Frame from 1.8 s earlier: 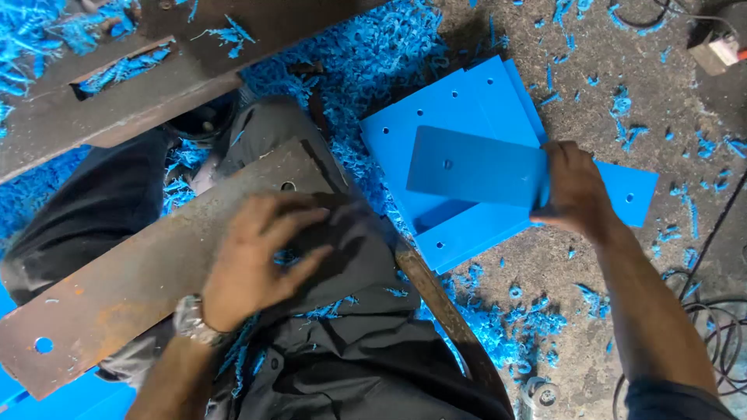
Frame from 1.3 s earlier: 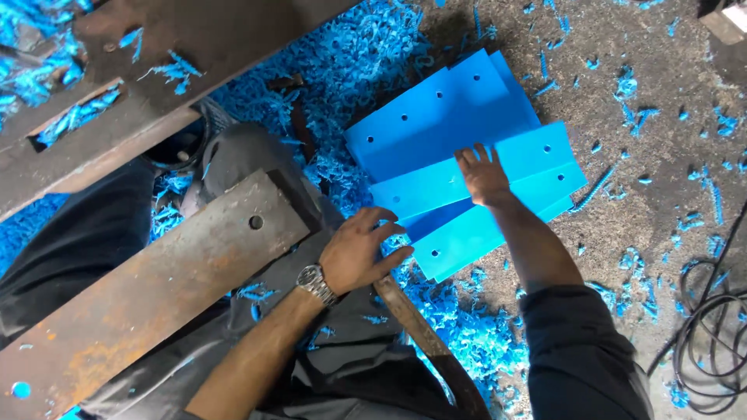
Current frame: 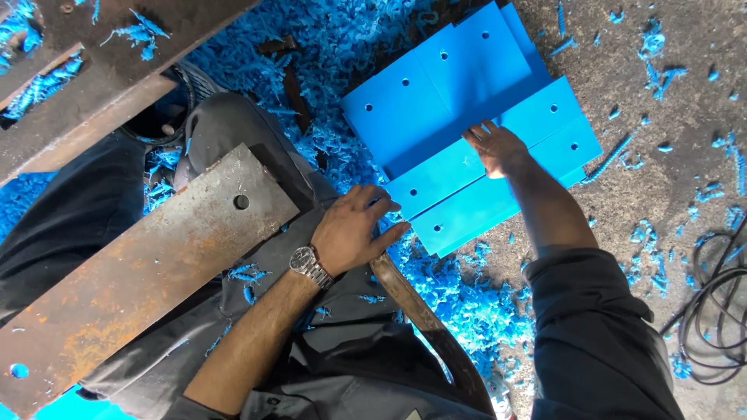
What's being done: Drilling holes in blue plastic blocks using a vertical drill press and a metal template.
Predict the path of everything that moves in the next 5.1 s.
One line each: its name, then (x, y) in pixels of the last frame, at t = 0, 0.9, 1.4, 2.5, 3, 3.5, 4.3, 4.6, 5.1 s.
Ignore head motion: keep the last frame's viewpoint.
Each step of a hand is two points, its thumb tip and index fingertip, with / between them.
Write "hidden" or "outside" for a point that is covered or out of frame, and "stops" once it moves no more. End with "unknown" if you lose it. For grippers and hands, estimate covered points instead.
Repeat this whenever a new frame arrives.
blue plastic plate with drilled holes: (481, 156) (476, 159) (296, 292) stops
plain blue plastic plate: hidden hidden outside outside (144, 414) (175, 407) outside outside (92, 384)
rusty metal template with two holes: (138, 283) (138, 283) (138, 283) outside outside outside outside outside (65, 294)
left hand: (404, 229)/(392, 210) (400, 229)/(391, 209) (255, 336)/(236, 314) (172, 366)/(180, 419) (173, 367)/outside (197, 374)/(200, 416) outside (210, 385)/(106, 326) (201, 360)/(121, 303)
right hand: (491, 167)/(465, 130) (404, 204)/(411, 172) (467, 88)/(481, 66) outside/(62, 411) (106, 416)/(61, 397) (111, 405)/(64, 387) (185, 134)/(185, 104) (266, 97)/(267, 79) (273, 141)/(285, 118)

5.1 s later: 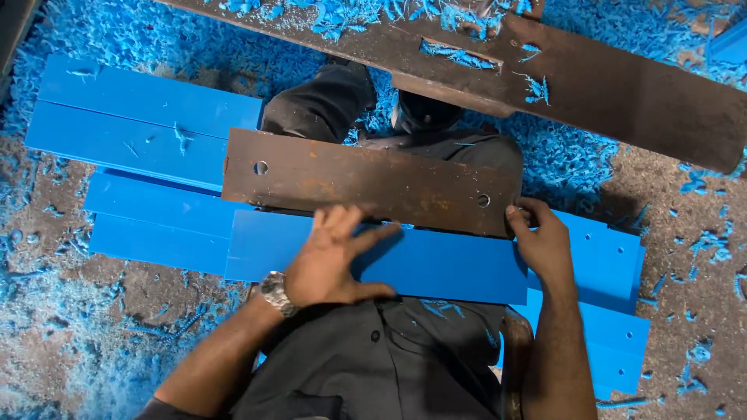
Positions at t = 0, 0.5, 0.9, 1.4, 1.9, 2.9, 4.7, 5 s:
rusty metal template with two holes: (371, 184) (376, 181) (377, 216) (381, 255) (379, 257) (335, 192) (375, 99) (369, 103)
left hand: (384, 293)/(394, 221) (247, 164)/(235, 154) (225, 205)/(218, 184) (255, 252)/(240, 227) (262, 259)/(239, 227) (345, 242)/(367, 163) (437, 121)/(441, 38) (441, 122)/(446, 39)
right hand: (508, 211)/(518, 203) (509, 203)/(524, 190) (550, 228)/(565, 217) (538, 266)/(551, 251) (532, 278)/(546, 258) (492, 179)/(492, 172) outside (730, 119)/outside

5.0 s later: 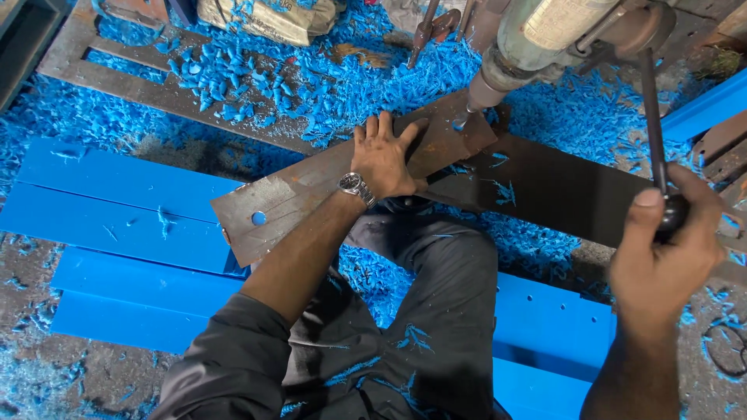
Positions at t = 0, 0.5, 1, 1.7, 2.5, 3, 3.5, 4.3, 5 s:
drill press feed handle with metal spokes: (654, 128) (621, 137) (610, 129) (607, 125) (603, 120) (601, 118) (597, 104) (604, 87) (609, 81)
right hand: (651, 203)/(675, 183) (577, 197)/(589, 192) (565, 193)/(577, 193) (554, 186)/(567, 194) (546, 170)/(562, 174) (543, 160)/(563, 159) (541, 143)/(560, 145) (552, 105)/(585, 106) (553, 83)/(573, 73)

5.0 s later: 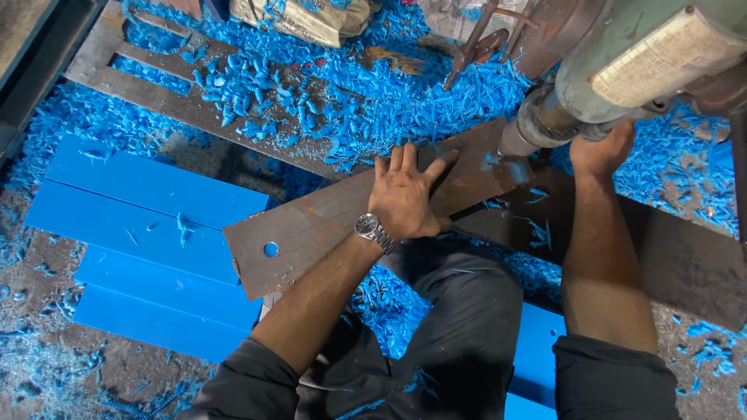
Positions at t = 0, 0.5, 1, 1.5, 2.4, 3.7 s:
drill press feed handle with metal spokes: (654, 111) (713, 178) (711, 165) (716, 133) (710, 139) (695, 140)
right hand: (591, 110)/(615, 101) (591, 88)/(618, 72) outside/(710, 136) (679, 140)/(672, 173) (681, 141)/(669, 164) (673, 132)/(658, 144)

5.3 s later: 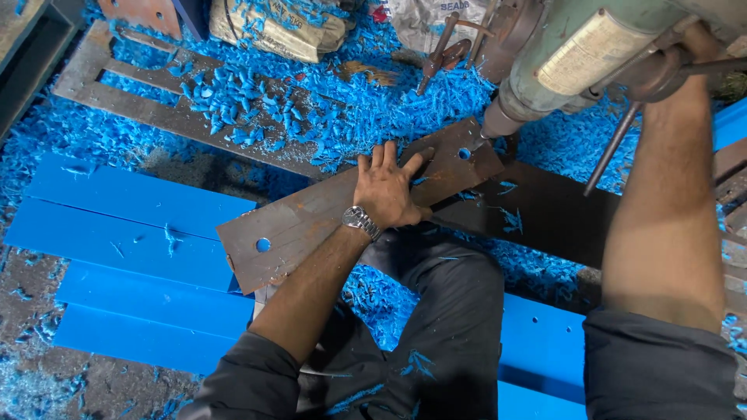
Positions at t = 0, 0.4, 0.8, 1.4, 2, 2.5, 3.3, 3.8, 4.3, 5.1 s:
rusty metal template with two holes: (362, 202) (348, 231) (362, 305) (387, 315) (479, 252) (462, 290) (342, 254) (341, 250) (336, 246) (375, 215)
drill press feed handle with metal spokes: (648, 87) (667, 86) (588, 155) (588, 155) (588, 155) (588, 155) (588, 155) (588, 155) (587, 150) (664, 134)
left hand: (426, 216)/(428, 148) (406, 253)/(421, 183) (395, 364)/(449, 320) (432, 396)/(463, 375) (420, 336)/(400, 281) (390, 350)/(394, 285) (327, 309)/(332, 238) (341, 299)/(353, 226) (395, 264)/(399, 199) (437, 231)/(437, 164)
right hand: outside (682, 57)/(665, 55) (550, 202)/(545, 195) (373, 300)/(385, 295) (472, 303)/(512, 268) (496, 309)/(507, 273) (393, 244)/(388, 236) (422, 263)/(419, 257) (518, 178)/(534, 165) outside/(740, 242)

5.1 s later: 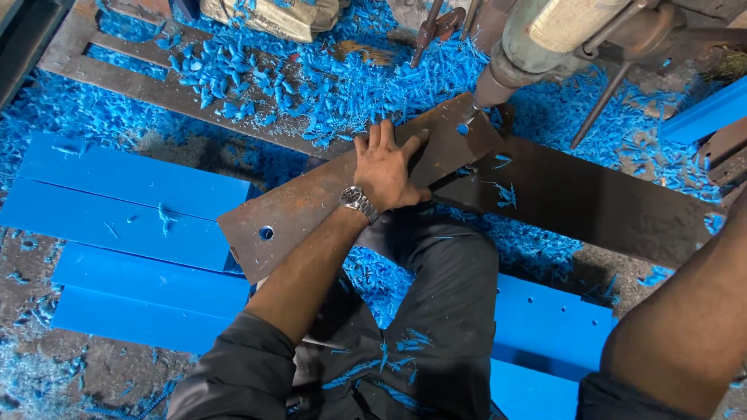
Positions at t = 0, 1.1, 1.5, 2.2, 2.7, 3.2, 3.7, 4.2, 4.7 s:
drill press feed handle with metal spokes: (630, 52) (621, 123) (607, 121) (608, 123) (605, 120) (594, 115) (595, 113) (593, 110) (592, 98)
right hand: (735, 188)/(719, 191) (582, 202)/(582, 190) (564, 193)/(561, 190) (556, 192)/(554, 192) (554, 188)/(555, 196) (547, 175)/(564, 175) (544, 166)/(564, 166) (542, 156)/(565, 154) (540, 133)/(562, 136)

